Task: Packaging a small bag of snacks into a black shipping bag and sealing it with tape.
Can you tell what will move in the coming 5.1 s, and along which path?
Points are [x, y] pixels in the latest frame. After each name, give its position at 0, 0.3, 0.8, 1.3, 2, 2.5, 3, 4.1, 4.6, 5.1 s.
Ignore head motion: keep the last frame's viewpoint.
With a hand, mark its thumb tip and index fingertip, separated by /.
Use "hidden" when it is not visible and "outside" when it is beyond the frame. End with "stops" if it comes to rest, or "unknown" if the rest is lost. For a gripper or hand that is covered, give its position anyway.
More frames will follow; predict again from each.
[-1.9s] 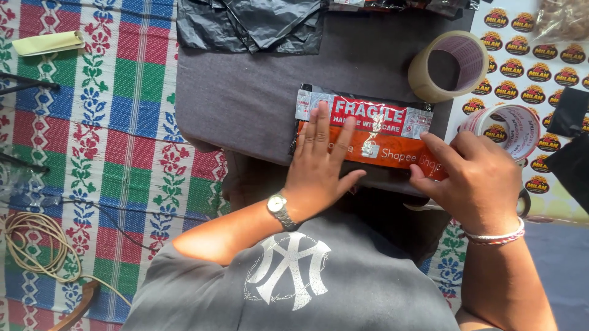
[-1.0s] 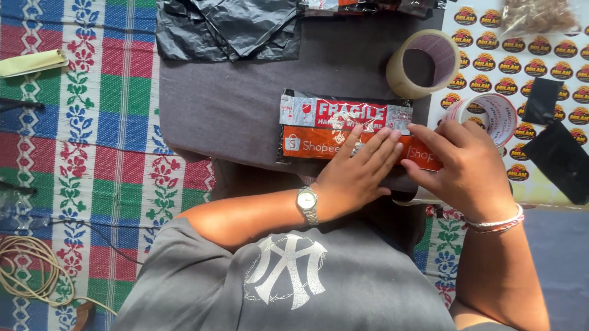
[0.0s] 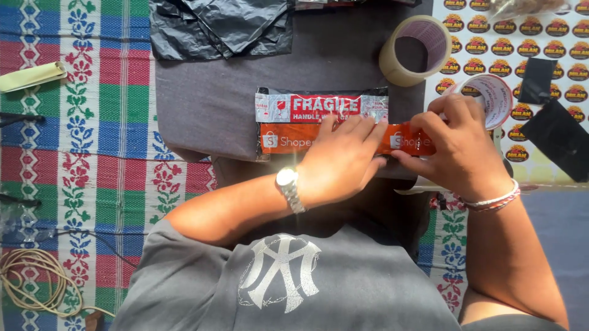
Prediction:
orange Shopee tape roll: [423, 141] [443, 135] [437, 133] [445, 132] [451, 131] stops
black-handled scissors: [414, 189] [444, 176] [488, 157] [488, 181] [396, 201] [403, 201] [402, 188] [405, 177] [406, 175] [432, 219]
left hand: [383, 163]/[383, 122] [417, 144]/[431, 110] [417, 140]/[420, 120] [422, 142]/[425, 118] [429, 133]/[421, 125] [430, 131]/[421, 123] [431, 130]/[422, 121] [432, 129]/[423, 119] [433, 129]/[422, 120] [433, 129]/[428, 120]
right hand: [396, 152]/[415, 125] [448, 146]/[477, 130] [483, 175]/[503, 162] [489, 205]/[499, 187] [385, 226]/[397, 205] [391, 221]/[397, 204] [389, 209]/[393, 193] [391, 195]/[395, 181] [394, 189]/[398, 177] [422, 239]/[427, 214]

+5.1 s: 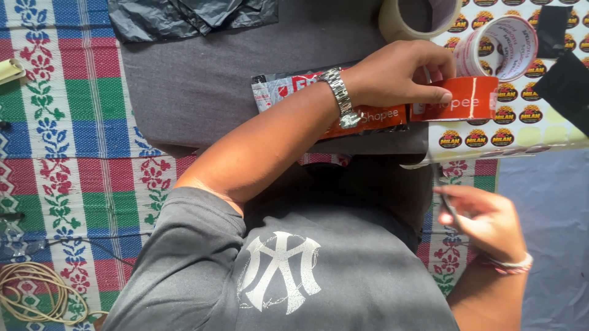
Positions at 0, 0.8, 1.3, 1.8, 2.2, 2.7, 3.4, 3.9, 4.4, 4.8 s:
black parcel with fragile and orange tape: [331, 107] [331, 107] [324, 107] [324, 106] [333, 104] [328, 107] [299, 126] outside outside outside
orange Shopee tape roll: [467, 97] [486, 94] stops
black-handled scissors: [444, 195] [547, 135] [545, 103] [525, 84] [524, 102] stops
left hand: [450, 100]/[443, 90] [383, 105]/[383, 111] [382, 149]/[411, 128] [364, 120]/[363, 75] [350, 110]/[331, 54] [327, 131]/[277, 73] [297, 133]/[272, 116] outside outside outside
right hand: [437, 218]/[439, 191] [520, 156]/[542, 155] [520, 120]/[542, 126] [500, 116]/[515, 112] [373, 128]/[385, 103] [335, 128]/[364, 67] [353, 126]/[366, 83] [356, 120]/[356, 102] [356, 121]/[355, 107] [355, 119]/[355, 107]

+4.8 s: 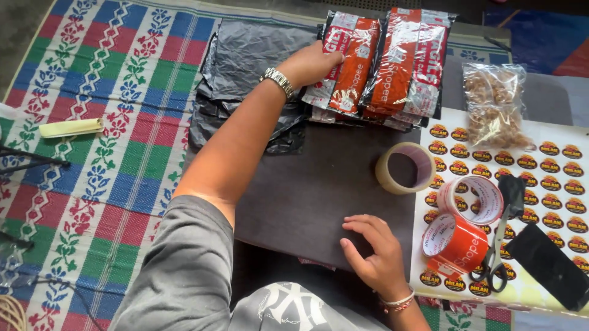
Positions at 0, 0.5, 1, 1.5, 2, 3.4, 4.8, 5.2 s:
black parcel with fragile and orange tape: [344, 64] [341, 81] stops
orange Shopee tape roll: [455, 244] [455, 244] [455, 244] [455, 244] [455, 244] [455, 244] outside [549, 201]
black plastic shipping bag: [258, 60] [267, 62] [266, 63] [250, 77] [294, 205] [315, 174] stops
left hand: [341, 55]/[331, 62] [263, 50]/[240, 46] [219, 68]/[212, 83] [222, 104]/[196, 80] [263, 275]/[287, 256] [278, 116]/[288, 107] [317, 234]/[323, 198] [318, 233]/[324, 197]
right hand: [344, 239]/[346, 229] [343, 238]/[343, 230] [344, 235]/[343, 229] [346, 234]/[345, 229] [357, 232]/[361, 221] [340, 228]/[352, 206] [559, 265]/outside [541, 234]/[541, 218]

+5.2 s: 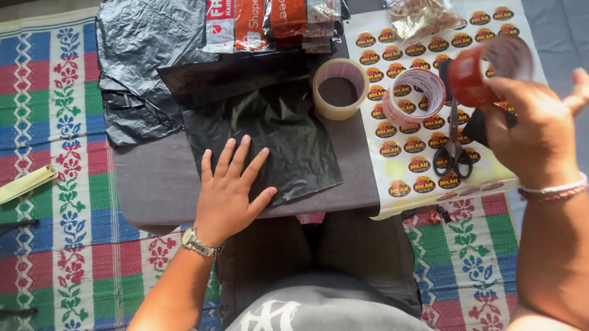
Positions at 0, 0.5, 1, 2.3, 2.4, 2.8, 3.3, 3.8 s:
orange Shopee tape roll: [490, 72] [396, 69] [383, 77] [383, 72] [381, 71] [397, 57] [493, 29] [508, 40]
white and red fragile tape roll: [414, 97] [414, 97] [414, 97] [410, 108] [408, 109] [413, 100] [509, 69] [516, 71]
clear tape roll: [340, 88] [340, 88] [340, 88] [340, 92] [341, 91] [363, 97] [454, 54] [455, 58]
left hand: [274, 189]/[266, 151] [272, 190]/[265, 151] [274, 191]/[265, 151] [271, 190]/[264, 153] [271, 190]/[263, 153] [272, 190]/[263, 153] [256, 195]/[264, 153] [259, 200]/[260, 159]
right hand: [490, 108]/[485, 90] [421, 95]/[398, 92] [383, 95]/[384, 51] [375, 126]/[392, 99] [369, 123]/[395, 102] [359, 98]/[414, 103] [463, 57]/[514, 59] [489, 65]/[516, 54]

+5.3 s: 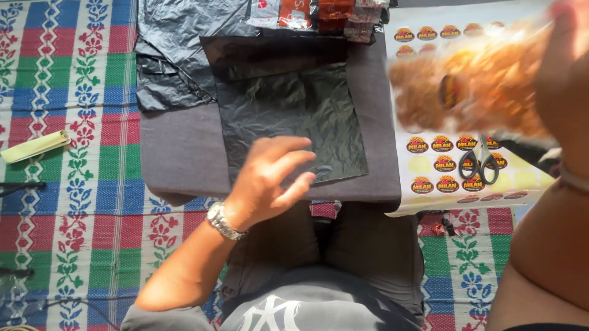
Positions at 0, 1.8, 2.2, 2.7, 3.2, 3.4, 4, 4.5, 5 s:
orange Shopee tape roll: hidden [516, 14] [488, 21] [558, 67] [558, 67] [558, 67] [558, 67] hidden hidden
black-handled scissors: [480, 156] [480, 156] [480, 156] [480, 156] [480, 156] [481, 156] [483, 153] [491, 178] [489, 192]
clear tape roll: hidden [496, 62] [489, 62] [464, 86] [445, 119] [441, 146] [418, 171] stops
clear bag of snacks: [474, 85] [298, 124] stops
strip of clear tape: hidden hidden hidden hidden hidden [393, 191] [377, 197] [356, 199] [360, 209]
left hand: [312, 174]/[311, 157] [497, 93]/[462, 91] [472, 83]/[467, 85] [438, 105]/[433, 109] [397, 191]/[387, 197] [382, 207]/[366, 213] [360, 210]/[345, 218] [334, 211]/[318, 219] [339, 224]/[328, 236]
right hand: [546, 21]/[575, 34] [543, 17]/[551, 7] [498, 41]/[499, 15] [481, 58]/[485, 61] [464, 99]/[473, 84] [462, 126]/[474, 118] [473, 169]/[495, 168] [489, 202]/[502, 177] [509, 227]/[508, 174]

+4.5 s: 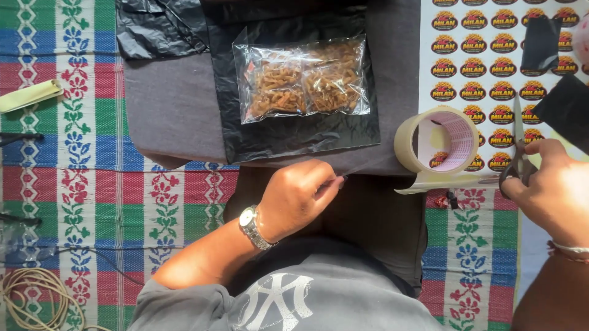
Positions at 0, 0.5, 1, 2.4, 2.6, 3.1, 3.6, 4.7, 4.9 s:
black-handled scissors: [518, 152] [518, 168] [414, 160] [441, 109] [454, 100] outside [570, 121] [567, 128] [567, 128]
clear tape roll: [436, 142] [436, 142] [436, 142] [436, 142] [438, 145] [523, 88] [528, 88] stops
strip of clear tape: [366, 167] [369, 178] [369, 189] [344, 201] [354, 203] [363, 195] [376, 187] [376, 174] [398, 170]
left hand: [339, 179]/[321, 187] [345, 193]/[331, 206] [344, 203]/[339, 210] [327, 217]/[326, 212] [332, 220]/[332, 215] [338, 208]/[335, 205] [350, 205]/[347, 196] [357, 176]/[355, 163] [348, 179]/[334, 136]
right hand: [512, 178]/[532, 151] [535, 207]/[547, 147] [465, 158]/[439, 149] [467, 146]/[458, 101] [474, 130]/[466, 94] [566, 84]/outside [542, 136]/[582, 131] [400, 157]/[397, 162] [426, 153]/[421, 158]

